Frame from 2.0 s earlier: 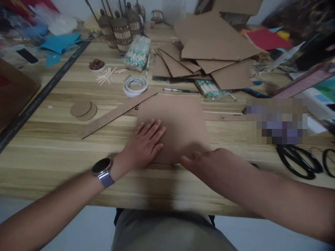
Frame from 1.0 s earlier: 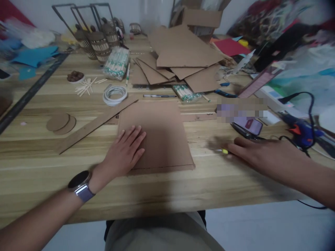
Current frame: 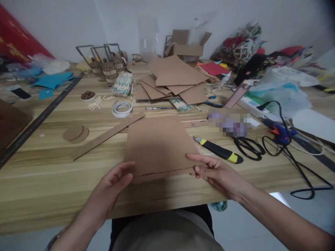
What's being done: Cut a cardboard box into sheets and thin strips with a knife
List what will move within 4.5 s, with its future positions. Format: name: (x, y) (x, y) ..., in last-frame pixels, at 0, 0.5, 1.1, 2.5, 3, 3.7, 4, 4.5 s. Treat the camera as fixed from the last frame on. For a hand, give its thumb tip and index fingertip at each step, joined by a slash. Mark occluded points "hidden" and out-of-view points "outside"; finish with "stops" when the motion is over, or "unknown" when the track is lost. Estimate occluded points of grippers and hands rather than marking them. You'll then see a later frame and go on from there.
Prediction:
square brown cardboard sheet: (159, 144) (161, 146) (166, 142) (161, 147) (162, 143) (162, 143) (162, 143) (163, 139)
yellow and black utility knife: (219, 150) (219, 150) (219, 150) (218, 155) (231, 156) (222, 160) (224, 166) (223, 162)
left hand: (131, 170)/(133, 163) (132, 176)/(133, 160) (132, 172)/(131, 161) (159, 178)/(174, 170) (165, 177)/(174, 169) (178, 169)/(184, 159) (179, 179)/(189, 163) (181, 169)/(191, 159)
right hand: (194, 168)/(185, 156) (200, 169)/(190, 150) (222, 159)/(199, 147) (222, 159)/(218, 165) (236, 156)/(230, 164) (229, 167)/(219, 155) (224, 172)/(217, 160) (222, 168)/(214, 155)

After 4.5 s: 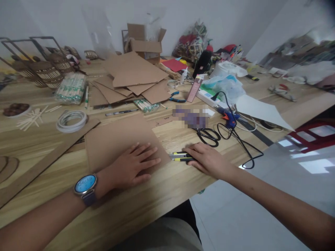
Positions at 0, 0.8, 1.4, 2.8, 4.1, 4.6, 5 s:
square brown cardboard sheet: (126, 149) (124, 146) (123, 150) (121, 150) stops
yellow and black utility knife: (187, 157) (187, 155) (185, 158) (184, 160) (182, 156) (181, 154) (180, 160)
left hand: (150, 175)/(160, 161) (152, 165)/(161, 156) (141, 164)/(152, 153) (136, 164)/(145, 154) (136, 163)/(144, 151) stops

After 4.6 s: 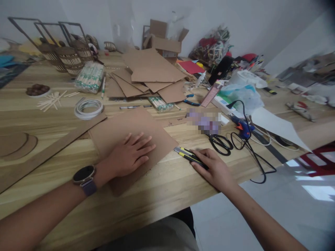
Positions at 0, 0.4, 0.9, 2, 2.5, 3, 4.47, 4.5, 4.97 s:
yellow and black utility knife: (193, 158) (191, 163) (187, 164) (178, 173) (170, 181) (168, 187) (165, 181) (165, 183) (154, 195)
left hand: (148, 158)/(154, 147) (148, 157)/(154, 147) (147, 157)/(154, 147) (136, 153)/(146, 144) (136, 152)/(146, 145) (136, 152)/(146, 145) (140, 146)/(147, 139) stops
right hand: (195, 164)/(190, 152) (193, 167)/(188, 154) (190, 170)/(186, 157) (183, 180)/(179, 165) (177, 188)/(173, 172) (174, 191)/(169, 174) (172, 188)/(167, 171) (172, 188)/(167, 171) (162, 201)/(158, 182)

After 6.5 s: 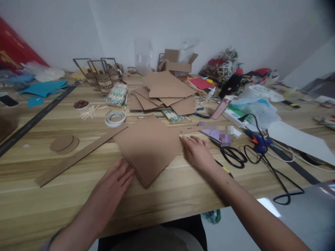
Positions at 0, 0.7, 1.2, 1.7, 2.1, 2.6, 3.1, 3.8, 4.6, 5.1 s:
square brown cardboard sheet: (150, 146) (151, 150) (153, 155) (147, 152) stops
thin cardboard strip: hidden (152, 179) (150, 185) (141, 129) (129, 130) (141, 129) (145, 129) (146, 129) (141, 131) (146, 130)
left hand: (120, 173)/(122, 160) (122, 154)/(127, 154) (132, 152)/(135, 152) (151, 154)/(154, 152) (147, 148)/(150, 153) (150, 151)/(152, 149) (151, 149)/(155, 150) (155, 152)/(160, 149) (154, 152)/(156, 149) (154, 151)/(158, 151)
right hand: (188, 147)/(182, 137) (179, 163)/(174, 161) (187, 194)/(186, 200) (158, 148)/(155, 150) (151, 161)/(145, 148) (152, 160)/(147, 157) (152, 161)/(149, 161) (152, 157)/(151, 158) (155, 156)/(152, 157) (155, 155)/(152, 159)

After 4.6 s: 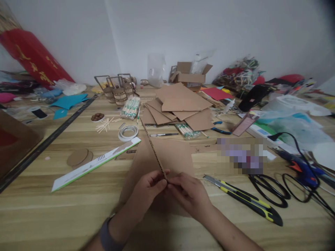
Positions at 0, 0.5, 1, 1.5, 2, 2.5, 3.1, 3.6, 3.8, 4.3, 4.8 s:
thin cardboard strip: (154, 151) (160, 150) (160, 153) (148, 150) (160, 144) (162, 163) (153, 162) (155, 163) (155, 162) (155, 163) (153, 166)
left hand: (170, 180)/(171, 172) (169, 179)/(173, 176) (171, 180)/(171, 179) (166, 179)/(160, 188) (169, 186)/(170, 185) (164, 184)/(166, 191) (160, 184)/(163, 191) (163, 185)/(165, 193) (163, 184)/(165, 192) (162, 184)/(164, 191) (164, 187)/(167, 194)
right hand: (171, 184)/(166, 184) (171, 183)/(167, 187) (172, 183)/(170, 188) (170, 183)/(165, 177) (169, 178)/(170, 175) (168, 178)/(171, 180) (170, 184)/(165, 183) (173, 185)/(170, 189) (174, 184)/(170, 187) (172, 185)/(170, 189) (176, 185)/(174, 192)

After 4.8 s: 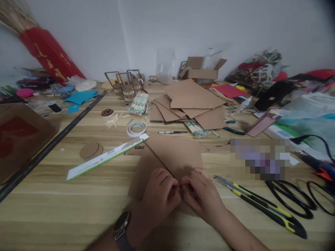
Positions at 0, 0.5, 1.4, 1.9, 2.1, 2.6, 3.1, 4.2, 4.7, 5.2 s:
thin cardboard strip: (162, 163) (170, 159) (165, 159) (170, 159) (171, 159) (170, 158) (176, 158) (176, 156) (177, 158) (177, 158)
right hand: (186, 184)/(185, 191) (183, 185)/(180, 184) (184, 182)/(180, 187) (184, 182)/(182, 188) (183, 180)/(182, 187) (185, 182)/(181, 186) (185, 183)/(181, 187) (182, 182)/(178, 182) (184, 183)/(180, 184) (188, 177)/(185, 180)

